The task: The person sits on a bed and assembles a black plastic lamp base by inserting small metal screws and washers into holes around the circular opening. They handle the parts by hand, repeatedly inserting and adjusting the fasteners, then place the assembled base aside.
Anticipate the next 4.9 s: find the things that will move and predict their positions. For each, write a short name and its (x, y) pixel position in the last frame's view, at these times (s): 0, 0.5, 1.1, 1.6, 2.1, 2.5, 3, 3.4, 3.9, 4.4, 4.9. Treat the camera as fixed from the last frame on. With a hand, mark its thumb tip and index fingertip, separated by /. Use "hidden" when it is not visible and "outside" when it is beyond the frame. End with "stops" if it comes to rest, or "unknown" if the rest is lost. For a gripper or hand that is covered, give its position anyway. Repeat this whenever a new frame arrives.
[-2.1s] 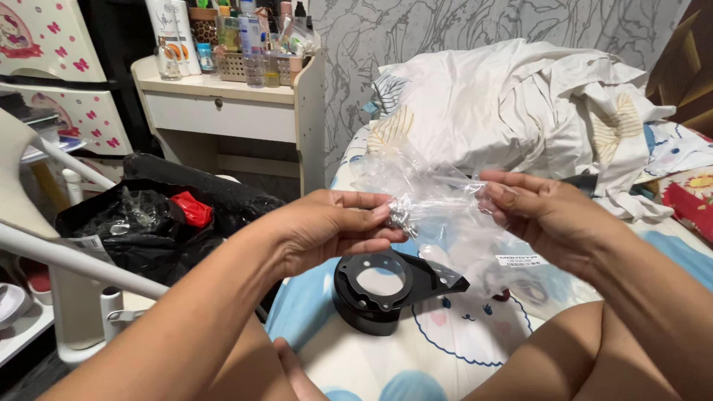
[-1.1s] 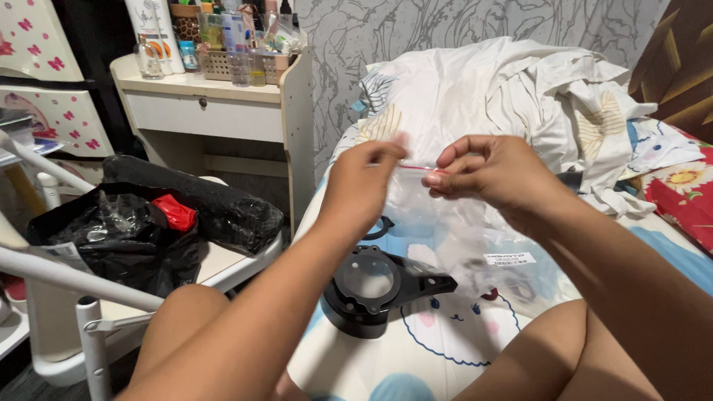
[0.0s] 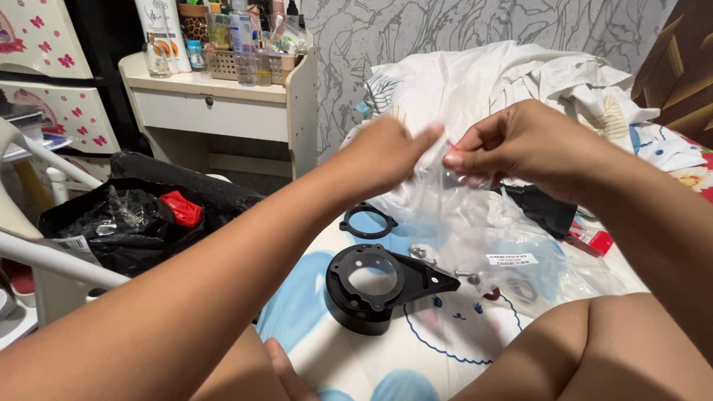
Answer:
black ring with screw tabs: (368, 222) (368, 222) (368, 222) (368, 222) (368, 222) (368, 222) (368, 222) (368, 222) (371, 214) (367, 208) (350, 212)
small clear zip bag: (451, 212) (425, 241) (433, 202) (447, 218) (440, 226) (435, 212) (432, 186) (385, 182) (387, 185) hidden hidden
bunch of small metal screws and nuts: (468, 276) (418, 316) (401, 268) (390, 238) (421, 241) (442, 243) (441, 251) (472, 253) hidden hidden hidden
left hand: (443, 134)/(411, 166) (424, 180)/(410, 209) (425, 135)/(420, 149) (396, 193)/(415, 211) (427, 197)/(414, 203) (441, 148)/(421, 156) (430, 117)/(417, 120) (360, 162)/(362, 152) (370, 206)/(357, 208) (352, 223)/(343, 225) (343, 226)/(337, 229)
right hand: (451, 161)/(453, 170) (449, 184)/(470, 203) (436, 178)/(427, 186) (477, 205)/(459, 196) (467, 256)/(455, 232) (450, 231)/(433, 216) (440, 229)/(433, 215) (455, 227)/(468, 235) (400, 195)/(387, 203) (446, 197)/(441, 205) (426, 199)/(418, 213)

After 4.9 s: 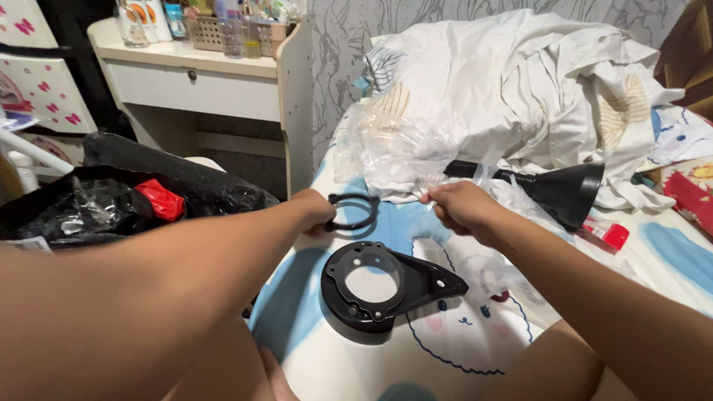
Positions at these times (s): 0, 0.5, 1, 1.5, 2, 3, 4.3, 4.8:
black ring with screw tabs: (351, 213) (397, 219) (374, 287) (371, 286) (369, 292) (374, 291) stops
left hand: (342, 216)/(335, 219) (376, 223)/(360, 229) (334, 280)/(325, 254) (341, 280)/(337, 258) (336, 280)/(335, 261) (336, 282)/(334, 264) (325, 259)/(315, 235) (366, 218)/(400, 197)
right hand: (432, 188)/(423, 204) (412, 206)/(436, 222) (392, 254)/(399, 254) (389, 255)/(396, 253) (394, 256)/(405, 241) (410, 271)/(426, 282) (429, 230)/(416, 250) (417, 202)/(392, 175)

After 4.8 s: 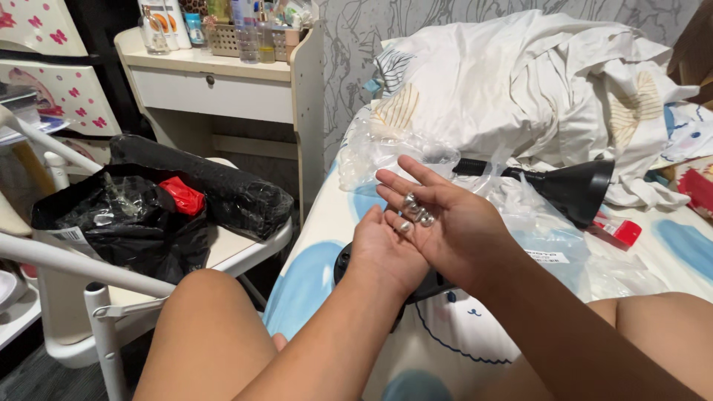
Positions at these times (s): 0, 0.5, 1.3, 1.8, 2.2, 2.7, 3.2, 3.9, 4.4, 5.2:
black ring with screw tabs: (380, 257) (380, 257) (380, 257) (380, 257) (380, 257) (380, 257) (379, 264) (380, 265) (380, 265) (389, 275)
bunch of small metal screws and nuts: (413, 214) (406, 219) (407, 251) (405, 268) (398, 261) hidden hidden hidden hidden (342, 253)
silver screw: hidden hidden hidden hidden (409, 245) (398, 238) (391, 234) (389, 233) (388, 234) (391, 239)
left hand: (372, 208)/(405, 189) (373, 191)/(414, 162) (351, 208)/(450, 185) (396, 237)/(421, 226) (362, 216)/(441, 223) (394, 235)/(409, 241) (371, 249)/(366, 236) (371, 247)/(363, 241) (372, 247)/(363, 240) (305, 220)/(366, 217)
right hand: (420, 190)/(397, 166) (454, 170)/(436, 158) (423, 236)/(418, 224) (414, 246)/(404, 242) (419, 253)/(403, 237) (414, 228)/(414, 225) (396, 237)/(393, 230) (395, 237)/(394, 232) (390, 232)/(404, 236) (408, 223)/(406, 222)

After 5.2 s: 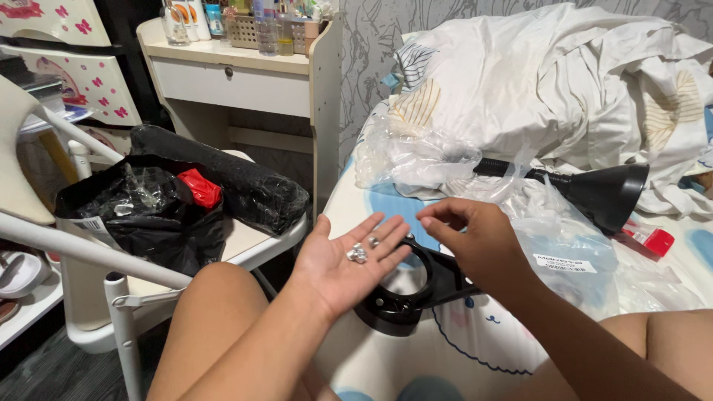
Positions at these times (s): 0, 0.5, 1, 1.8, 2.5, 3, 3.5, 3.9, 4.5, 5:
black ring with screw tabs: (404, 274) (404, 274) (404, 274) (393, 274) (394, 275) (394, 274) (393, 274) (393, 280) stops
bunch of small metal screws and nuts: (358, 253) (384, 256) (369, 265) hidden hidden hidden hidden hidden hidden hidden
silver screw: hidden hidden (419, 201) (407, 298) (407, 304) (403, 305) (381, 274) (366, 252) (361, 259) hidden
left hand: (320, 219)/(383, 217) (326, 219)/(419, 222) (352, 223)/(385, 231) (375, 277)/(346, 277) (377, 280)/(358, 285) (376, 280)/(360, 287) (378, 281)/(354, 279) (379, 284)/(350, 260) (376, 283)/(354, 261) (375, 283)/(356, 263)
right hand: (426, 224)/(424, 224) (395, 246)/(385, 236) (428, 212)/(422, 206) (415, 300)/(408, 288) (412, 312)/(404, 294) (405, 314)/(407, 301) (408, 293)/(408, 284) (371, 251)/(369, 246) (370, 259)/(366, 251) (360, 262)/(367, 258)

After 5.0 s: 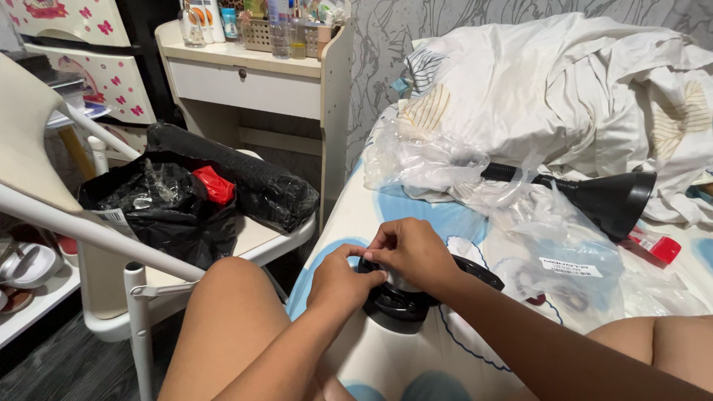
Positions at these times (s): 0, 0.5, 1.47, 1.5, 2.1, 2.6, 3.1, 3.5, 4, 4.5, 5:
black plastic base with round opening: (404, 296) (404, 296) (404, 296) (404, 296) (404, 296) (404, 296) (404, 296) (404, 296) (404, 296) (434, 272) (463, 272)
black ring with screw tabs: (400, 276) (403, 277) (407, 266) (407, 266) (407, 266) (407, 266) (407, 266) (407, 266) (407, 266) (412, 268) (428, 268)
bunch of small metal screws and nuts: hidden hidden hidden hidden (324, 274) (396, 235) (443, 243) (444, 236) (445, 229) stops
silver screw: (417, 236) (417, 236) (417, 236) (417, 236) (417, 236) (417, 236) (417, 236) (417, 236) (417, 236) (422, 237) (435, 237)
clear plastic bag with barcode label: (558, 264) (558, 264) (540, 234) (540, 234) (549, 244) (579, 232) stops
left hand: (384, 278)/(365, 259) (383, 280)/(366, 260) (365, 246)/(359, 255) (358, 240)/(357, 256) (316, 225)/(344, 249) (339, 202)/(422, 199) (420, 214)/(462, 210) (453, 226)/(451, 228) (371, 206)/(368, 215) (374, 246)/(371, 283) (390, 248)/(385, 278)
right hand: (370, 257)/(377, 253) (372, 256)/(374, 254) (516, 221)/(516, 211) (528, 221)/(528, 207) (508, 235)/(519, 200) (426, 226)/(419, 214) (461, 224)/(460, 195) (492, 212)/(485, 207) (475, 230)/(469, 225) (451, 255)/(443, 248) (457, 246)/(446, 236)

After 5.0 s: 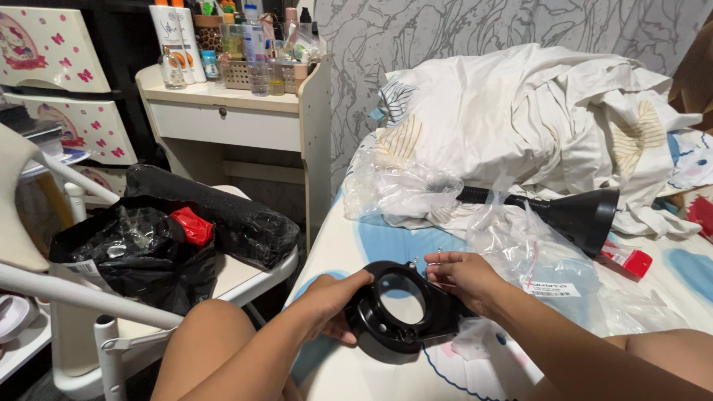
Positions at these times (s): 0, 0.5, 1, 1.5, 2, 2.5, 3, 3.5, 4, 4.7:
black plastic base with round opening: (405, 310) (408, 278) (415, 205) (433, 249) (429, 275) (451, 237) (468, 220) (431, 200) (430, 210) (457, 265)
black ring with screw tabs: (401, 297) (411, 267) hidden hidden hidden (417, 242) (445, 214) (428, 215) (416, 215) (439, 258)
left hand: (370, 277)/(366, 308) (389, 239)/(385, 256) (438, 199)/(411, 166) (411, 277)/(438, 238) (387, 287)/(448, 247) (415, 214)/(496, 198) (465, 169)/(458, 166) (423, 177)/(395, 189) (356, 174)/(382, 193) (388, 167)/(426, 211)
right hand: (437, 269)/(426, 260) (446, 255)/(440, 246) (462, 251)/(457, 241) (496, 224)/(504, 212) (448, 255)/(463, 288) (429, 269)/(417, 284) (424, 247)/(421, 252) (444, 226)/(447, 257) (458, 261)/(464, 304) (444, 207)/(447, 183)

